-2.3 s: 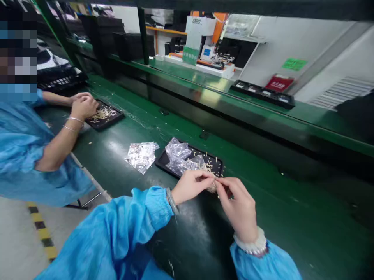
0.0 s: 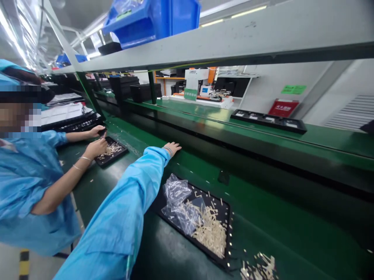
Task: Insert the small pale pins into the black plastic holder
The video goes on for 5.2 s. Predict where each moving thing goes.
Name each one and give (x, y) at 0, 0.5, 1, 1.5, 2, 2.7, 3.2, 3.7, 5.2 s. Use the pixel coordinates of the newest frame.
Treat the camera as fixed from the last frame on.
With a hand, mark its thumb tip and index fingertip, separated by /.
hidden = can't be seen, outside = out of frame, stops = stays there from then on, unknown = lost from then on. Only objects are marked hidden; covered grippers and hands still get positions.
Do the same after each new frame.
black plastic holder: hidden (180, 151) (201, 187) outside outside outside outside outside outside
left hand: (179, 153)/(181, 148) (181, 156)/(181, 152) (193, 175)/(196, 174) outside outside outside (226, 277)/outside outside outside

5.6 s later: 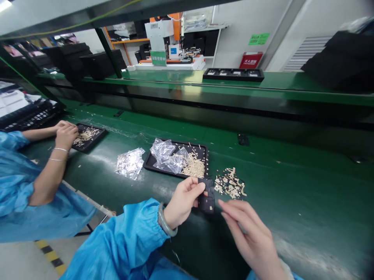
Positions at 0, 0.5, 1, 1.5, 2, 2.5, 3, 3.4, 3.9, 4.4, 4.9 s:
black plastic holder: (207, 196) (217, 201) (213, 206) (211, 208) (212, 208) (212, 205) (215, 196) (264, 135) stops
left hand: (207, 182)/(201, 188) (216, 200)/(218, 198) (210, 198)/(215, 204) (211, 200)/(213, 206) (210, 201)/(213, 208) (209, 198)/(212, 203) (200, 196)/(217, 192) (197, 196)/(214, 197) (214, 203)/(221, 205) (249, 211)/(243, 203) (237, 207)/(233, 199)
right hand: (229, 215)/(218, 205) (226, 208)/(222, 207) (219, 210)/(220, 215) (216, 212)/(220, 223) (215, 214)/(220, 224) (223, 203)/(216, 208) (225, 208)/(223, 210) (217, 157)/(213, 155) (253, 195)/(249, 194) (260, 192)/(254, 190) (250, 195)/(244, 191)

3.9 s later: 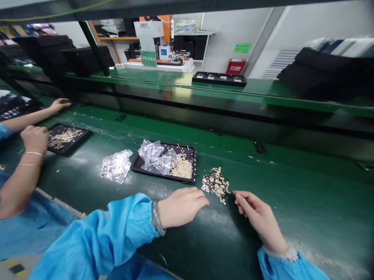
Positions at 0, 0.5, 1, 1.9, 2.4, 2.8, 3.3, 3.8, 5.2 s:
left hand: (201, 203)/(207, 205) (233, 208)/(228, 201) (222, 206)/(219, 198) (216, 192)/(213, 193) (216, 198)/(213, 197) (215, 202)/(211, 198) (218, 192)/(219, 193) (201, 202)/(207, 202) (184, 177)/(189, 177)
right hand: (236, 193)/(232, 192) (242, 190)/(237, 188) (234, 193)/(228, 190) (226, 201)/(220, 200) (230, 199)/(223, 195) (233, 197)/(227, 191) (225, 196)/(219, 199) (207, 198)/(207, 206) (190, 177)/(187, 175)

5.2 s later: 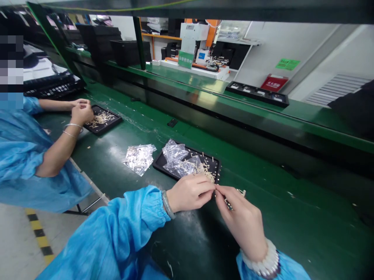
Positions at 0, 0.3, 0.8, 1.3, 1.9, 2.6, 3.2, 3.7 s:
left hand: (212, 190)/(216, 191) (213, 191)/(218, 194) (213, 188)/(218, 190) (213, 186)/(217, 189) (208, 176)/(208, 179) (208, 183)/(212, 184) (205, 179)/(206, 182) (205, 179)/(206, 181)
right hand: (219, 193)/(215, 188) (222, 191)/(217, 190) (220, 191)/(216, 189) (226, 187)/(222, 189) (220, 180)/(215, 177) (215, 186)/(212, 184) (223, 181)/(222, 185) (222, 179)/(218, 178)

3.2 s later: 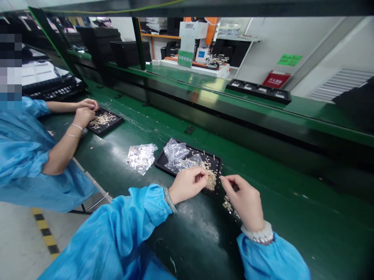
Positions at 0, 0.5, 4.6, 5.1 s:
black plastic holder: (144, 104) (144, 104) (247, 223) (217, 202)
small pale pin: hidden hidden (255, 233) (216, 215)
left hand: (206, 177)/(207, 180) (206, 176)/(207, 179) (226, 207)/(228, 190) (217, 198)/(220, 187)
right hand: (224, 178)/(223, 182) (223, 176)/(219, 176) (259, 232)/(249, 226) (221, 218)/(217, 226)

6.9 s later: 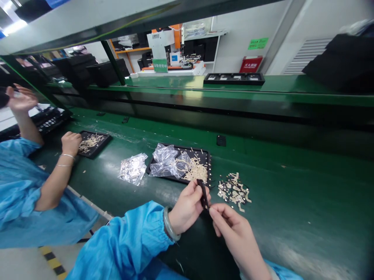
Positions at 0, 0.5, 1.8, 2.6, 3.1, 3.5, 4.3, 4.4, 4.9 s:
black plastic holder: (203, 194) (202, 195) (206, 197) (219, 202) (215, 207) (214, 208) stops
left hand: (205, 187)/(203, 189) (205, 187)/(202, 188) (203, 193)/(201, 190) (216, 200)/(218, 203) (214, 200)/(216, 206) (211, 201)/(216, 205) (213, 202)/(214, 210) (212, 203)/(214, 210) (212, 201)/(216, 206)
right hand: (211, 208)/(210, 218) (212, 210)/(210, 217) (216, 227)/(209, 226) (224, 209)/(224, 213) (224, 206)/(223, 213) (221, 209)/(224, 221) (218, 214)/(223, 225) (217, 215)/(222, 225) (228, 203)/(218, 208)

